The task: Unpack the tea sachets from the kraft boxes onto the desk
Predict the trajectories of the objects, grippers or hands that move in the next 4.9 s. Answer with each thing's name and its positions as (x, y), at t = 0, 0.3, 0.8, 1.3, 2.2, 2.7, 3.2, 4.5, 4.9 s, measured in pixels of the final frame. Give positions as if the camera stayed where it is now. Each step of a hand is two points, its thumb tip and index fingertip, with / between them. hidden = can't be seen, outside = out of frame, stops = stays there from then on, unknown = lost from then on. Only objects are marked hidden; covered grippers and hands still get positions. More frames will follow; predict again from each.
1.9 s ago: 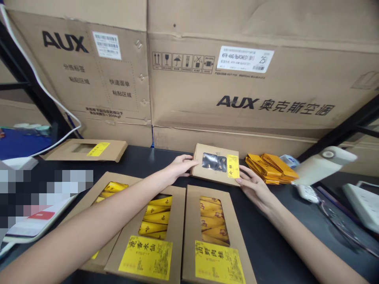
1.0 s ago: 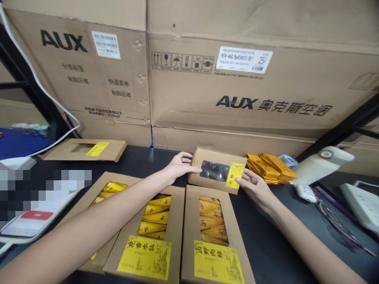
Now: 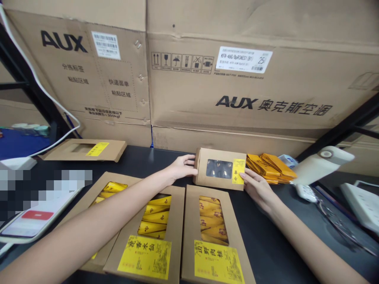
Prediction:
left hand: (198, 174)/(199, 158) (200, 174)/(199, 157) (202, 175)/(200, 158) (201, 175)/(200, 158) (199, 171)/(198, 154) (200, 171)/(200, 155) (197, 168)/(201, 154) (194, 168)/(199, 151) (191, 165)/(198, 150)

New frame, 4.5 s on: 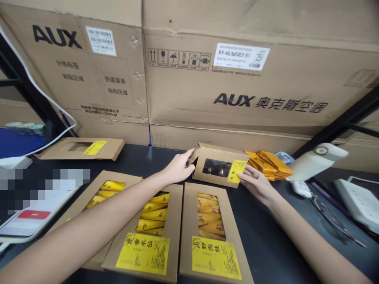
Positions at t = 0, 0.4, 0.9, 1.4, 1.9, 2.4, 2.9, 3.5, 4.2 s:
left hand: (192, 166)/(197, 149) (189, 163)/(196, 148) (190, 153)/(191, 157) (189, 150)/(187, 152) (189, 152)/(188, 151) (179, 154)/(179, 148) (195, 166)/(196, 161) (196, 168)/(190, 168) (195, 167)/(190, 168)

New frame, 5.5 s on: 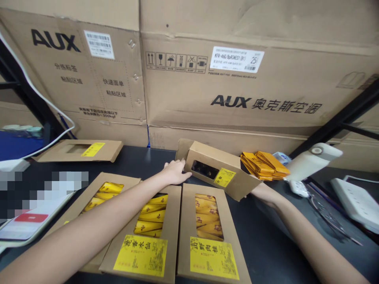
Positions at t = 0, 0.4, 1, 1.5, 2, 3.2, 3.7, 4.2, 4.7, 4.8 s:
left hand: (192, 173)/(186, 169) (192, 177)/(186, 173) (193, 165)/(194, 149) (194, 163)/(192, 147) (200, 162)/(191, 157) (199, 164)/(193, 167) (197, 176)/(195, 173) (197, 168)/(196, 168) (196, 162)/(199, 157) (197, 163)/(200, 157)
right hand: (236, 184)/(242, 188) (234, 187)/(234, 184) (242, 174)/(240, 170) (245, 172)/(239, 165) (240, 175)/(235, 173) (240, 173)/(238, 176) (238, 172)/(236, 173) (238, 171)/(238, 171) (236, 174)/(233, 170) (237, 174)/(233, 170)

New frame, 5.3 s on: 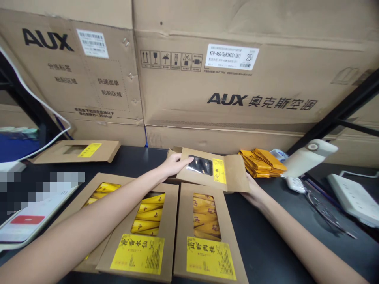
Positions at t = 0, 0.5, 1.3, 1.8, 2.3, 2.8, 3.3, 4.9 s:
left hand: (194, 157)/(195, 161) (191, 156)/(194, 158) (196, 163)/(194, 163) (199, 176)/(200, 167) (200, 164)/(197, 159) (193, 151)/(195, 151) (198, 176)/(198, 166) (197, 177)/(199, 166)
right hand: (230, 180)/(228, 175) (227, 178)/(224, 170) (230, 173)/(225, 168) (233, 171)/(229, 166) (227, 177)/(228, 165) (225, 175)/(224, 170) (226, 172)/(222, 166) (226, 176)/(223, 171)

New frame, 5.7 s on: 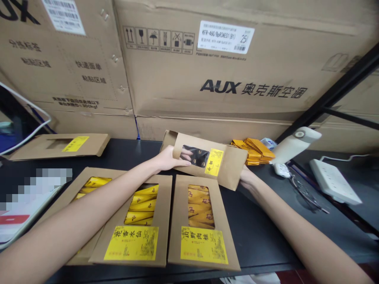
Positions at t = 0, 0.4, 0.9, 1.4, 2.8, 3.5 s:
small kraft window box with yellow label: (204, 159) (192, 145) (181, 134) (179, 134) stops
bunch of black tea sachets: (199, 158) (236, 157) (225, 161) (223, 159) (218, 155) (228, 146)
left hand: (191, 165)/(192, 155) (185, 153)/(186, 146) (178, 142)/(176, 135) stops
right hand: (220, 164)/(219, 155) (228, 163)/(228, 155) (216, 165)/(221, 152) (221, 158)/(225, 145) (219, 149)/(221, 142) (229, 141)/(232, 138)

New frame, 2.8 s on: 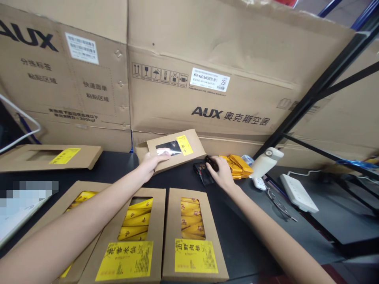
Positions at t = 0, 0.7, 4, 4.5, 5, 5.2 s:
small kraft window box with yellow label: (172, 150) (171, 150) (194, 174) (193, 172) (191, 172) (190, 170)
bunch of black tea sachets: (207, 170) (214, 162) (222, 158) stops
left hand: (173, 155)/(169, 150) (172, 156)/(169, 149) (180, 159)/(181, 160) (177, 155)/(178, 155) (176, 155)/(176, 154) (174, 153)/(174, 152)
right hand: (207, 164)/(209, 158) (215, 157)/(217, 154) unknown

